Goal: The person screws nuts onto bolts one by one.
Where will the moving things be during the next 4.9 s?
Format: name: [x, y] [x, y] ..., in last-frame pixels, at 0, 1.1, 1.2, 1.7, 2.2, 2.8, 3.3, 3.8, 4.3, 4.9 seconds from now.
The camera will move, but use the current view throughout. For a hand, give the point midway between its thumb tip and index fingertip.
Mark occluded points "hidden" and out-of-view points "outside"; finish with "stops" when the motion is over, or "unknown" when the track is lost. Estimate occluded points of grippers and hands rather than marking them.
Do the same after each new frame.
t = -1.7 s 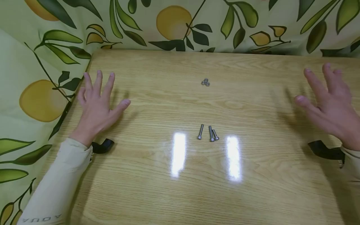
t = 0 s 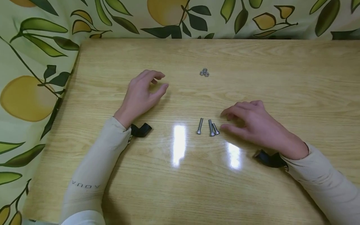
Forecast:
silver bolt: [216, 129] [217, 128] [217, 127] [217, 128] [220, 128] [223, 122] [223, 109] [218, 96] [205, 94] [201, 98]
silver hex nut: [202, 73] [202, 73] [202, 73] [203, 73] [204, 73] [200, 80] [192, 89] [187, 95] [193, 97] [195, 98]
left hand: [166, 80] [204, 72] [205, 71] [206, 73] [206, 74] [203, 80] [194, 88] [189, 95] [195, 97] [196, 98]
right hand: [225, 123] [220, 132] [221, 132] [221, 133] [225, 131] [230, 122] [229, 107] [224, 97] [211, 93] [207, 98]

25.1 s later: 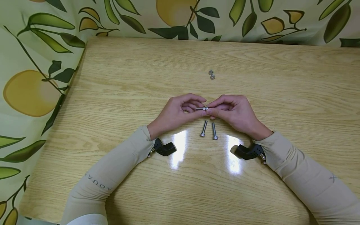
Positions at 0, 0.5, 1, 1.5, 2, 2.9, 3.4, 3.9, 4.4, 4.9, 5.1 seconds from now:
silver bolt: [202, 109] [203, 110] [202, 105] [196, 99] [181, 98] [168, 100] [168, 99] [169, 100] hidden hidden hidden
silver hex nut: [204, 109] [204, 110] [201, 104] [195, 99] [181, 97] [167, 100] [166, 99] [166, 99] hidden hidden hidden
left hand: [207, 108] [207, 111] [206, 104] [198, 100] [182, 98] [169, 100] [167, 99] [167, 92] [186, 86] [211, 80] [218, 78]
right hand: [210, 109] [210, 110] [209, 108] [201, 104] [188, 99] [173, 101] [178, 100] [197, 103] [210, 130] [211, 137] [213, 137]

